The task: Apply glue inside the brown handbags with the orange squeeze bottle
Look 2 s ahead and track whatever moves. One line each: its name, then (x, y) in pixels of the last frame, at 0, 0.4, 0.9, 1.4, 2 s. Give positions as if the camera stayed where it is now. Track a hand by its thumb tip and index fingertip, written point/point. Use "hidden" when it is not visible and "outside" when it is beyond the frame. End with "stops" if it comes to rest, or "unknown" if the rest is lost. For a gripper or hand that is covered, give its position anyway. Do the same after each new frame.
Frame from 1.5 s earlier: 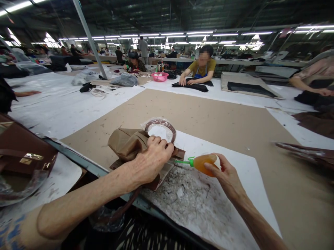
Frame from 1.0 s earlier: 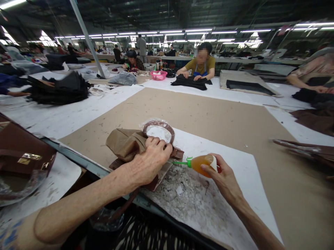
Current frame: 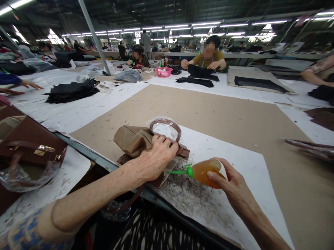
orange squeeze bottle with green nozzle: (208, 173) (207, 185) (207, 184) (211, 181) (202, 170)
right hand: (209, 170)/(208, 163) (209, 181)/(209, 171) (209, 181)/(207, 172) (212, 180)/(216, 169) (208, 174)/(204, 159)

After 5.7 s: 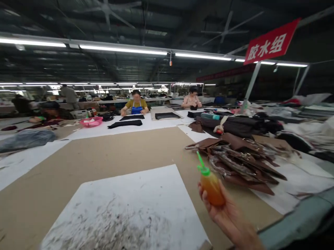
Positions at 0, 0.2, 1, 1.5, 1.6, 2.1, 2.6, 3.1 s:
orange squeeze bottle with green nozzle: (212, 187) (243, 184) (268, 151) (272, 152) (271, 146) (244, 143) (231, 126) (219, 158)
brown handbag with tan lining: (205, 145) (205, 145) (210, 142) (206, 146) (206, 148) (205, 146) (190, 133) (155, 160)
stack of flat brown handbags: (240, 163) (240, 163) (240, 170) (242, 172) (243, 173) (244, 170) (223, 158) (203, 187)
right hand: (212, 183)/(205, 181) (245, 185)/(235, 176) (276, 149)/(262, 147) (280, 152)/(265, 149) (277, 145)/(263, 143) (248, 141)/(237, 142) (237, 122)/(224, 123) (221, 156)/(210, 152)

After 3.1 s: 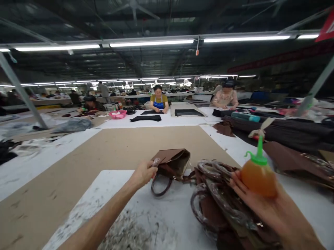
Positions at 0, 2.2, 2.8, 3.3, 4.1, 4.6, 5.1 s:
orange squeeze bottle with green nozzle: (259, 178) (167, 148) (173, 155) (156, 159) (152, 159) (155, 161) (164, 182)
brown handbag with tan lining: (171, 164) (122, 201) (119, 211) (99, 216) (120, 197) (124, 196) (110, 209)
stack of flat brown handbags: (230, 208) (209, 210) stops
left hand: (158, 171)/(155, 175) (118, 228)/(124, 229) (92, 200)/(92, 205) (79, 194)/(91, 179) (136, 177)/(126, 177) (127, 178)/(131, 171) (111, 166)/(116, 167)
right hand: (263, 175)/(245, 167) (174, 144)/(163, 147) (176, 148)/(167, 150) (159, 151)/(155, 150) (152, 152)/(152, 150) (156, 155)/(155, 153) (171, 170)/(154, 178)

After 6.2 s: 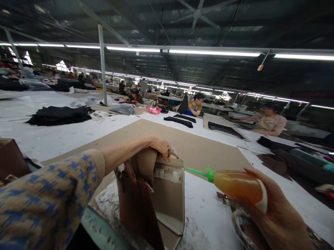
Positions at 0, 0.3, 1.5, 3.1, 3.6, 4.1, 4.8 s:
orange squeeze bottle with green nozzle: (234, 186) (236, 187) (224, 198) (230, 246) (212, 210) (199, 207) (199, 201)
brown handbag with tan lining: (152, 198) (155, 198) (156, 201) (158, 207) (144, 199) (132, 192) (134, 189)
left hand: (168, 163)/(169, 164) (170, 165)/(172, 167) (172, 167)/(173, 166) (174, 171)/(177, 172) unknown

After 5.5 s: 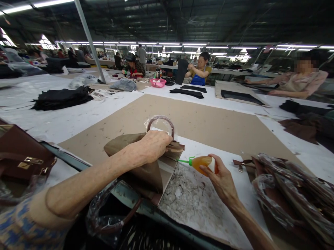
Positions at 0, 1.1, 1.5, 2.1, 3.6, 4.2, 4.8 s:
orange squeeze bottle with green nozzle: (204, 165) (203, 176) (202, 179) (198, 197) (198, 182) (203, 177) (311, 183)
brown handbag with tan lining: (146, 165) (141, 175) stops
left hand: (166, 148)/(166, 147) (160, 158)/(162, 156) (159, 157)/(162, 157) (162, 157)/(163, 156) (161, 156)/(162, 155) (160, 155)/(161, 154) (160, 158)/(163, 155)
right hand: (202, 164)/(207, 157) (204, 173)/(204, 168) (203, 176)/(203, 171) (199, 194)/(198, 185) (199, 185)/(199, 171) (200, 176)/(205, 168) (324, 178)/(286, 168)

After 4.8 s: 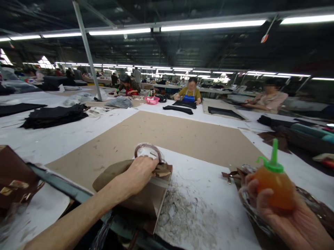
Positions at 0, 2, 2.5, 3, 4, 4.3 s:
orange squeeze bottle with green nozzle: (275, 187) (250, 200) (233, 179) (217, 160) (205, 155) (205, 154)
brown handbag with tan lining: (137, 191) (161, 179) (164, 179) (161, 188) (172, 185) (173, 184)
left hand: (153, 173)/(156, 171) (184, 165)/(172, 162) (159, 171)/(163, 176) (155, 187)/(162, 177) (170, 161)/(159, 159) (168, 158)/(160, 157)
right hand: (281, 182)/(257, 176) (253, 201)/(249, 184) unknown

